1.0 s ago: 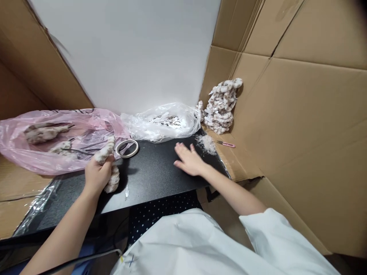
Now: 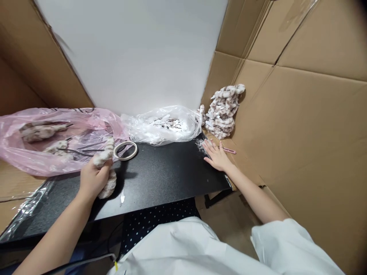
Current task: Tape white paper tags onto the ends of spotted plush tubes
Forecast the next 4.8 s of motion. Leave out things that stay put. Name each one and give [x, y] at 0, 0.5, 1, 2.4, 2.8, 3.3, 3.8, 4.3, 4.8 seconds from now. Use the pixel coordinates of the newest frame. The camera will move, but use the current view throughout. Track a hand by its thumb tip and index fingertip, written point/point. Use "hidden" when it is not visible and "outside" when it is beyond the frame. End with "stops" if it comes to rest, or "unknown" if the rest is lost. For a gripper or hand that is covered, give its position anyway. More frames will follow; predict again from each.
spotted plush tube: [108, 174] [110, 176] [128, 180] [153, 175] [152, 179] stops
left hand: [112, 161]/[110, 163] [113, 163]/[110, 167] [139, 165]/[137, 166] [165, 150]/[169, 157] [164, 151]/[170, 158] [163, 152]/[164, 159] [164, 151]/[165, 161] stops
right hand: [203, 158]/[200, 145] [137, 168]/[137, 152] [185, 155]/[185, 149] [166, 150]/[165, 151] [162, 153]/[163, 156] [164, 151]/[164, 148] [161, 153]/[162, 156] [165, 150]/[164, 151] [164, 151]/[165, 152]

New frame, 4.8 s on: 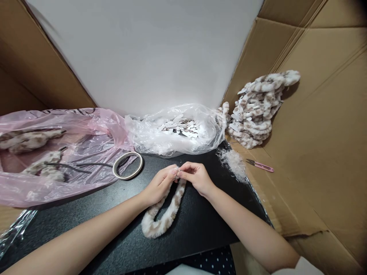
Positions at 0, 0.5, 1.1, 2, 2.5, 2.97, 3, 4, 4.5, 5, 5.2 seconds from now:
left hand: [178, 169]/[177, 183] [181, 177]/[173, 192] [178, 173]/[179, 179] [180, 173]/[173, 183] [182, 178]/[178, 187] [182, 178]/[174, 190] [182, 179]/[175, 190] [179, 175]/[171, 186] [180, 175]/[173, 186] [180, 178]/[172, 188] [179, 174]/[170, 186]
right hand: [177, 174]/[178, 173] [187, 165]/[187, 165] [188, 163]/[187, 162] [184, 173]/[184, 175] [188, 173]/[189, 176] [186, 177]/[185, 179] [186, 177]/[185, 180] [189, 171]/[188, 174] [186, 174]/[185, 177] [186, 176]/[188, 179] [186, 173]/[187, 174]

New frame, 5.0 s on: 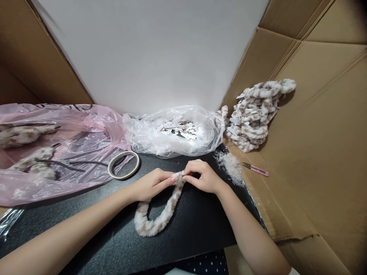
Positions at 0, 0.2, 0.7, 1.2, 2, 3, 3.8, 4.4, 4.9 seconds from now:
spotted plush tube: [151, 227] [153, 225] [148, 210] [148, 202] [139, 164] [159, 203] [154, 213] [143, 164] [146, 188]
left hand: [178, 179]/[169, 189] [176, 176]/[167, 187] [162, 152]/[166, 157] [134, 124]/[133, 138] [92, 115]/[82, 118] [168, 161]/[169, 171] [160, 148]/[152, 166] [73, 107]/[60, 125] [125, 130]/[115, 136]
right hand: [183, 178]/[185, 180] [183, 174]/[184, 175] [164, 190]/[164, 179] [132, 168]/[134, 178] [185, 183]/[182, 177] [181, 162]/[179, 160] [175, 171]/[176, 163] [194, 154]/[196, 169] [197, 155]/[198, 166]

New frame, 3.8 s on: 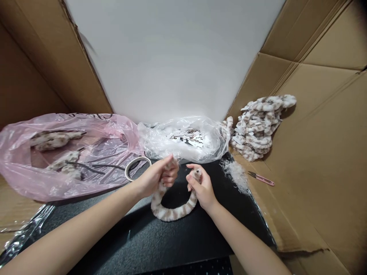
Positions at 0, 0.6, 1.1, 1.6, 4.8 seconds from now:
spotted plush tube: [169, 214] [159, 169] [161, 190] [157, 198] hidden
left hand: [176, 155]/[167, 171] [106, 119]/[97, 134] [145, 138]/[137, 144] [147, 136]/[161, 147] unknown
right hand: [186, 176]/[186, 169] [204, 161]/[205, 175] [206, 162]/[207, 173] [163, 213]/[160, 201] outside

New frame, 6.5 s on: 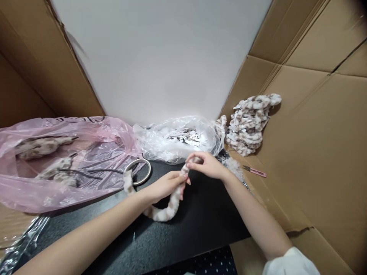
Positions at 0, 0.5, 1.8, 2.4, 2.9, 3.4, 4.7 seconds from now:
white paper tag: hidden hidden [188, 176] [189, 178] [188, 182] [188, 188] [191, 190]
left hand: [190, 175]/[189, 183] [182, 170]/[182, 170] [184, 172]/[183, 178] [187, 177]/[184, 185] [186, 176]/[183, 187] [184, 177]/[184, 184] [187, 179]/[180, 182]
right hand: [188, 160]/[188, 159] [186, 133]/[187, 133] [194, 172]/[193, 167] [193, 171]/[195, 168] [190, 178]/[187, 180] [188, 181]/[188, 178] [184, 182]/[184, 181]

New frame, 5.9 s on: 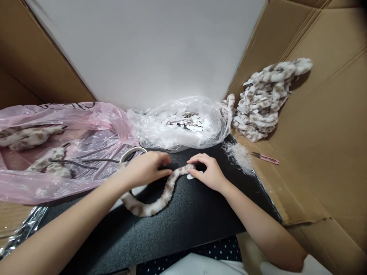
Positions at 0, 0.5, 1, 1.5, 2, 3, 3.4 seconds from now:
roll of white tape: [134, 157] [137, 157] [176, 158] [180, 158] [176, 157] [155, 155] [148, 142]
left hand: [168, 172]/[167, 167] [140, 166]/[136, 169] [178, 170]/[174, 173] [184, 173]/[181, 176] [182, 171]/[175, 175] [165, 161]/[158, 168] [163, 156]/[159, 160]
right hand: [189, 169]/[188, 165] [202, 154]/[201, 157] [187, 175]/[191, 163] [188, 170]/[194, 167] [187, 173]/[191, 177] [217, 194]/[218, 188] [183, 161]/[188, 149]

